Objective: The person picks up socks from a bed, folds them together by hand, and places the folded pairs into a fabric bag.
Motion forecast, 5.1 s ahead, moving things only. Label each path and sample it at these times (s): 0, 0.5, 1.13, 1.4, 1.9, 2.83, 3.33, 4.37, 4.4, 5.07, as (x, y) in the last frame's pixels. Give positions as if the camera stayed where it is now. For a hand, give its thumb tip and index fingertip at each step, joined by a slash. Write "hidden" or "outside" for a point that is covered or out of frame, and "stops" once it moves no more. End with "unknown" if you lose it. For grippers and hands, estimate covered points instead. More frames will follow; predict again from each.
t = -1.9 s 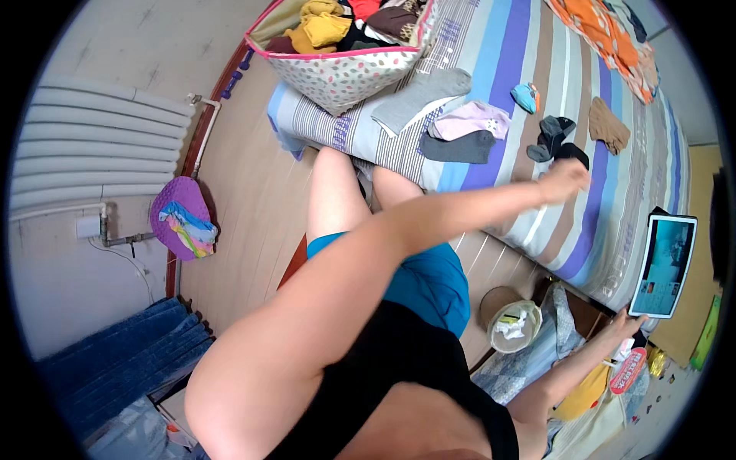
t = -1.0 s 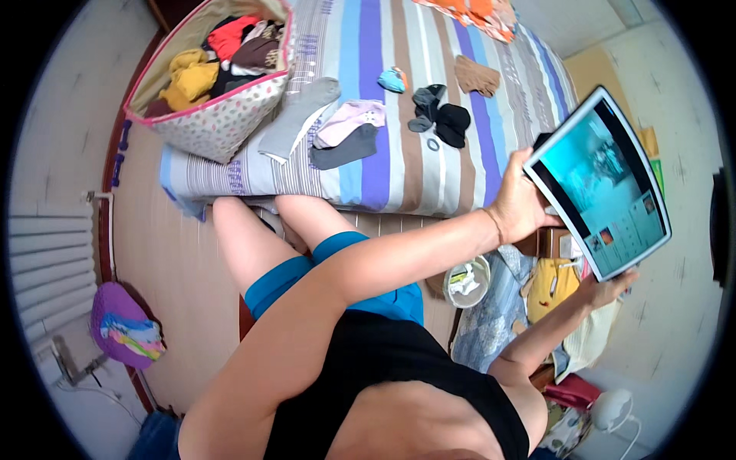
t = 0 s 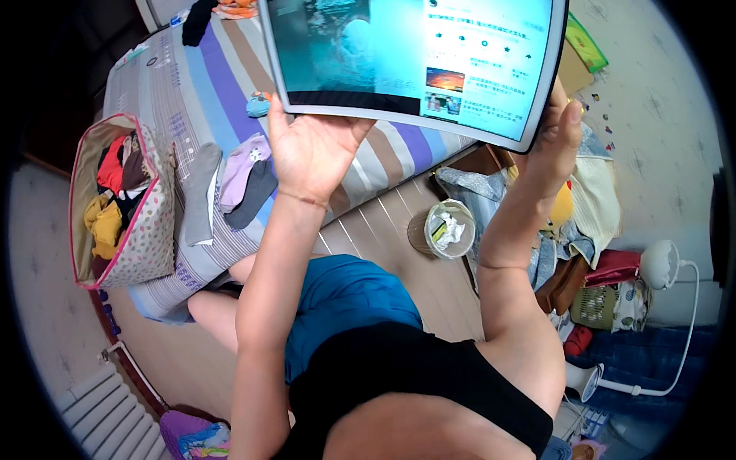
white tablet: (412, 60) (410, 69) (399, 68) (410, 64) (460, 74) (441, 89) stops
dark gray ankle socks: (255, 195) (255, 195) (255, 195) (255, 195) (255, 195) (258, 202) (245, 163) (241, 198) (242, 198) (245, 190)
lilac and gray cartoon socks: (243, 169) (243, 169) (243, 169) (243, 169) (243, 169) (243, 169) hidden hidden hidden (259, 169)
left hand: (275, 88)/(334, 57) (263, 93)/(320, 58) (258, 96)/(314, 58) (302, 68)/(357, 53) (280, 234)/(294, 230) (250, 221)/(248, 219) (230, 185)/(233, 186) (230, 222)/(224, 227) (230, 222)/(223, 228) (236, 221)/(240, 224)
right hand: (582, 100)/(525, 49) (589, 113)/(527, 67) (559, 95)/(509, 63) (492, 89)/(469, 77) (481, 97)/(472, 94) (269, 171)/(270, 169) (266, 127)/(263, 125) (259, 177)/(258, 159) (258, 189)/(252, 171) (247, 224)/(241, 215)

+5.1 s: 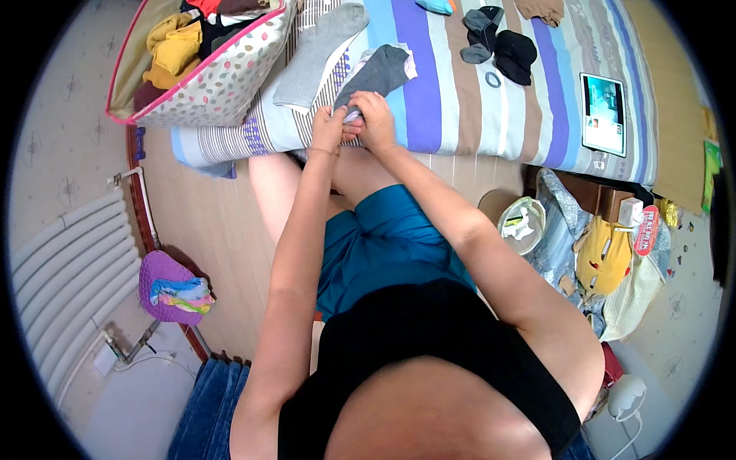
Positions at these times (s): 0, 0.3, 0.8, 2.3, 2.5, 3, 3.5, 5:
dark gray ankle socks: (377, 75) (384, 64) (382, 64) (390, 57) (387, 73) (391, 86) stops
lilac and gray cartoon socks: (407, 63) (365, 83) (371, 83) (418, 93) (408, 120) (401, 125) stops
black and gray crew socks: (481, 33) (481, 33) (481, 33) (481, 33) (488, 23) (461, 30) (377, 45) (324, 45)
left hand: (344, 101)/(347, 107) (321, 94)/(327, 93) (354, 89)/(346, 83) (385, 90)/(397, 78) (380, 116)/(391, 105) (390, 115)/(398, 102) (386, 126)/(400, 107) (289, 96)/(282, 92)
right hand: (356, 110)/(356, 99) (372, 82)/(361, 80) (374, 97)/(381, 83) (459, 55)/(471, 40) (478, 42)/(473, 38) outside (391, 53)/(385, 37) (386, 27)/(384, 13)

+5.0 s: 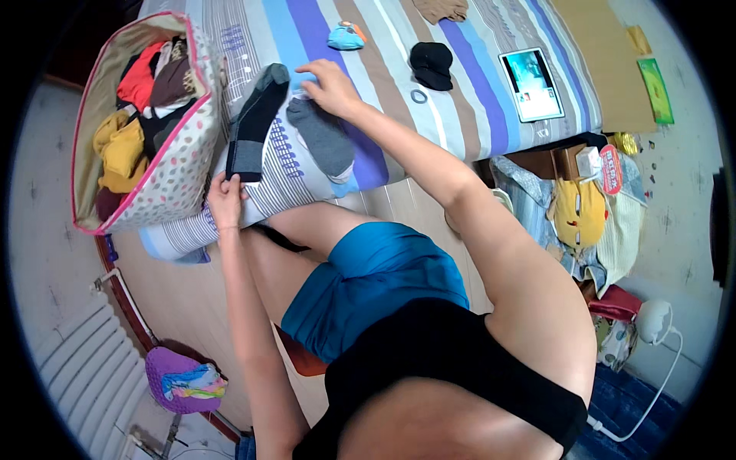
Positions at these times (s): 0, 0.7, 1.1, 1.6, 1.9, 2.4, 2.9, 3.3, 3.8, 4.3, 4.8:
dark gray ankle socks: (322, 136) (322, 137) (331, 138) (328, 129) (325, 138) (295, 212) (281, 265) (266, 319) (312, 286) (328, 246) hidden
lilac and gray cartoon socks: (342, 176) (342, 176) (317, 103) (325, 125) (329, 127) (337, 204) (369, 289) (380, 304) (353, 284) (341, 254) (349, 258)
left hand: (236, 171)/(230, 168) (247, 173)/(244, 178) (317, 187)/(304, 161) (325, 142)/(308, 136) (329, 146)/(310, 137) (322, 162)/(318, 133) (281, 140)/(241, 117) (261, 234)/(262, 195) (315, 208)/(294, 174) (323, 253)/(315, 202) (248, 217)/(280, 196)
right hand: (307, 80)/(302, 67) (316, 106)/(322, 76) (314, 114)/(312, 96) (322, 119)/(315, 105) (329, 137)/(328, 126) (348, 226)/(352, 176) (363, 177)/(336, 172) (462, 137)/(427, 142) (340, 234)/(314, 224) (335, 241)/(321, 232) (398, 202)/(361, 218)

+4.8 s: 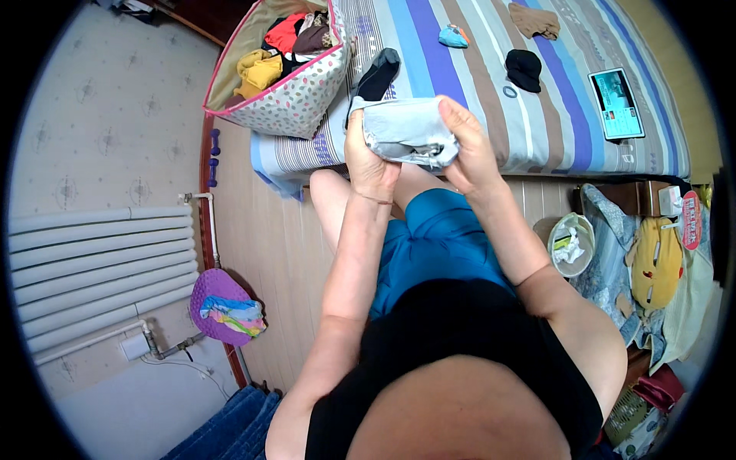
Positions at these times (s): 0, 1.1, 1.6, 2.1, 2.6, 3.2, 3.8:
lilac and gray cartoon socks: (408, 131) (288, 75) (295, 68) stops
blue and orange sock bundle: (453, 37) (453, 37) (450, 45) (301, 32) (313, 26) stops
black folded socks: (523, 70) (523, 70) (523, 70) (523, 70) (525, 63) (356, 7) (286, 43)
left hand: (348, 105)/(374, 96) (319, 157)/(326, 148) (340, 156)/(349, 151) (358, 113)/(367, 111) (371, 154)/(378, 154) (376, 145)/(384, 143) (361, 156)/(369, 151)
right hand: (448, 96)/(421, 103) (285, 78)/(303, 75) (448, 49)/(451, 34) (304, 38)/(297, 19) (524, 70)/(529, 55) outside (315, 22)/(306, 20)

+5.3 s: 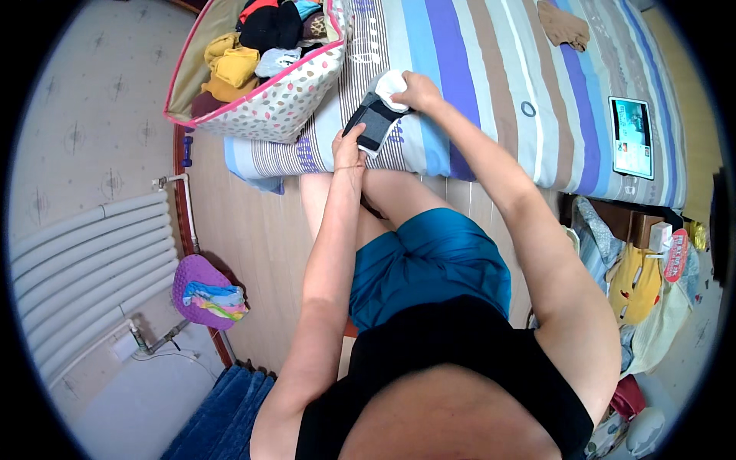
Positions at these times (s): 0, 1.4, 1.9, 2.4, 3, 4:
black and gray crew socks: (375, 116) (388, 205) (421, 202) (446, 153) (421, 147) (432, 180)
light gray and white socks: (392, 89) (448, 169) (437, 209) (417, 178) (400, 188) (405, 233)
left hand: (363, 122)/(361, 117) (430, 262)/(399, 256) (398, 241)/(394, 216) (350, 204)/(363, 179) (379, 194)/(385, 182) (392, 161)/(392, 162)
right hand: (395, 95)/(405, 81) (421, 183)/(449, 133) (443, 318)/(467, 138) (431, 182)/(459, 123) (415, 182)/(408, 150) (427, 216)/(401, 208)

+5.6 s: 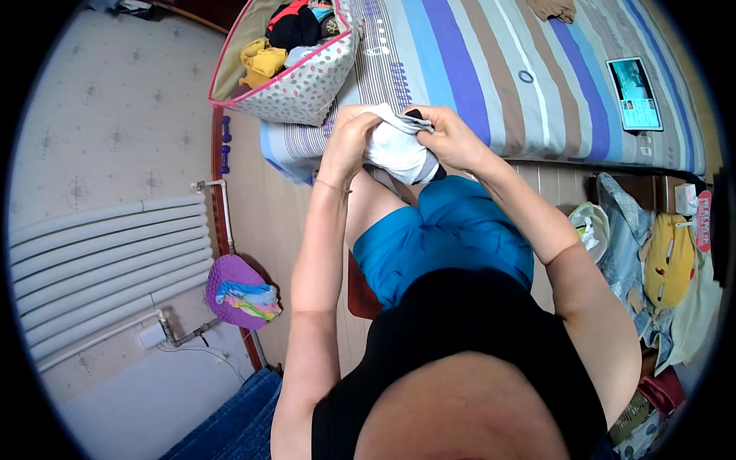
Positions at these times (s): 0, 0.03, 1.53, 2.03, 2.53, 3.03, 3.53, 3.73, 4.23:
light gray and white socks: (398, 146) (401, 146) (371, 161) (378, 110) (371, 81) (392, 97) (380, 126) (389, 145) (348, 95)
left hand: (381, 108)/(393, 119) (383, 107)/(395, 117) (336, 133)/(352, 124) (304, 82)/(338, 60) (307, 82)/(331, 53) (319, 100)/(349, 65) (354, 118)/(366, 112) (354, 109)/(373, 108) (313, 63)/(321, 71)
right hand: (420, 134)/(394, 124) (420, 134)/(393, 123) (413, 143)/(398, 141) (418, 89)/(408, 83) (438, 62)/(404, 62) (430, 44)/(400, 40) (379, 54)/(366, 72) (373, 70)/(372, 92) (386, 83)/(381, 95)

